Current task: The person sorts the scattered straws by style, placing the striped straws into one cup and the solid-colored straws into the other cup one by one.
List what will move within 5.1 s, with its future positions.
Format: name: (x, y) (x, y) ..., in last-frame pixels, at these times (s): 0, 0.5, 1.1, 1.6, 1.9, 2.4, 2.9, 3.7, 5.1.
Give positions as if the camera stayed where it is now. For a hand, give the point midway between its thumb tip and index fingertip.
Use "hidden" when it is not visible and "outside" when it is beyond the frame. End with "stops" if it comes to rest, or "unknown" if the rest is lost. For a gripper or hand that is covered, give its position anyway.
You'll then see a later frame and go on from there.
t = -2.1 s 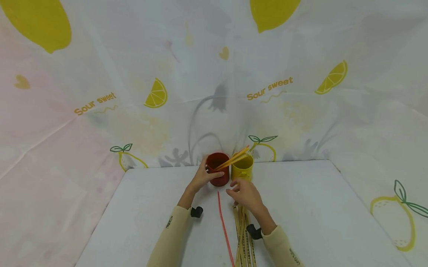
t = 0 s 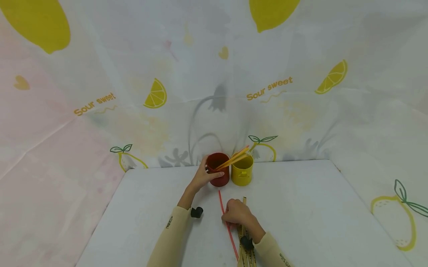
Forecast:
red plastic straw: (228, 225) (228, 224) (230, 222) (229, 199) (232, 179) (239, 167) (241, 160) (233, 162) (233, 165)
right hand: (223, 221) (222, 221) (222, 215) (224, 194) (228, 181) (235, 169) (237, 161) (230, 164) (232, 173)

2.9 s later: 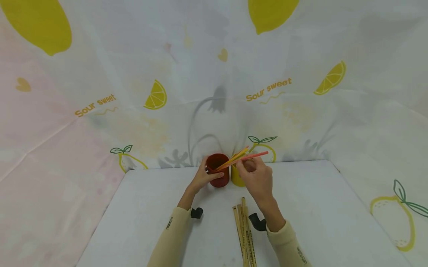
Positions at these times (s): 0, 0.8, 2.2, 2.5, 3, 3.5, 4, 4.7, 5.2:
red plastic straw: (241, 160) (233, 163) stops
left hand: (214, 165) (214, 166) (215, 165) (215, 165) (215, 165) (214, 166) (214, 165) (213, 165) (211, 181)
right hand: (237, 162) (230, 165) (231, 173) (237, 172) (240, 162) stops

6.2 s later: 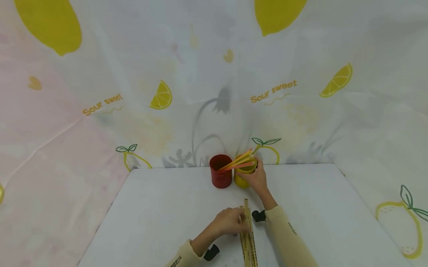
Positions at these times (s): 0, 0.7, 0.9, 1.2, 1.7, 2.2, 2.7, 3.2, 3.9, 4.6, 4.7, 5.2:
red plastic straw: (236, 166) (236, 166) (236, 166) (236, 166) (236, 166) (236, 166) (236, 166) (236, 166) (236, 166) (237, 163) (237, 163) (230, 160)
bunch of yellow and orange straws: (236, 161) (236, 161) (236, 161) (236, 161) (236, 161) (236, 161) (236, 161) (236, 161) (236, 161) (236, 159) (236, 159) (229, 154)
tan printed paper-wrapped straw: (247, 231) (247, 232) (247, 231) (246, 232) (239, 223) (241, 194) (243, 175) (246, 173) (251, 172) stops
left hand: (244, 229) (245, 236) (242, 236) (241, 237) (235, 226) (238, 201) (242, 177) (245, 173) (249, 175) (247, 171) (246, 170) (238, 161)

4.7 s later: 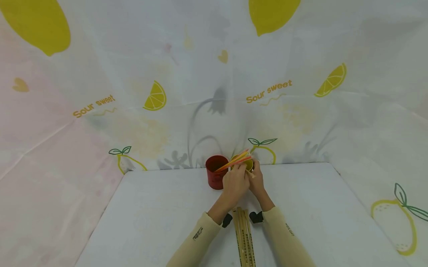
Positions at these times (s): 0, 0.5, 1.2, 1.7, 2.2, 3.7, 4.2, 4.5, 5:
red plastic straw: (233, 164) (226, 161) (201, 157) stops
bunch of yellow and orange straws: (233, 160) (225, 155) (198, 159) (201, 161) stops
left hand: (243, 171) (234, 162) (213, 156) (216, 158) (231, 180) (243, 257) (243, 258) (245, 259) (249, 254)

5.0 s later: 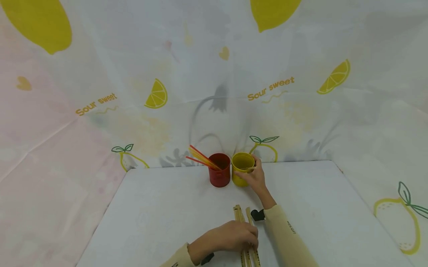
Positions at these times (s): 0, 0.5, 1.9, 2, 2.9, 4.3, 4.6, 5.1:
tan printed paper-wrapped straw: (251, 237) (250, 224) (233, 162) (235, 161) (241, 168) (254, 167) stops
left hand: (250, 251) (246, 227) (234, 165) (235, 165) (240, 170) (243, 203) (246, 219) (250, 239)

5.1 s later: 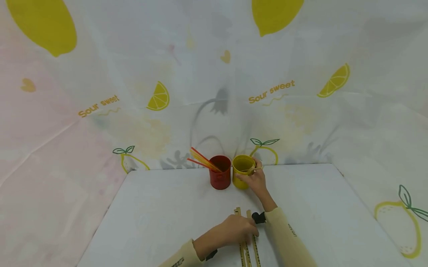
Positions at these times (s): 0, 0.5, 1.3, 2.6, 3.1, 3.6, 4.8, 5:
tan printed paper-wrapped straw: (255, 242) (255, 241) (253, 242) (258, 219) (250, 181) (239, 159) (238, 166) (241, 169)
left hand: (250, 242) (253, 252) (255, 255) (253, 220) (244, 183) (236, 161) (239, 169) (241, 171)

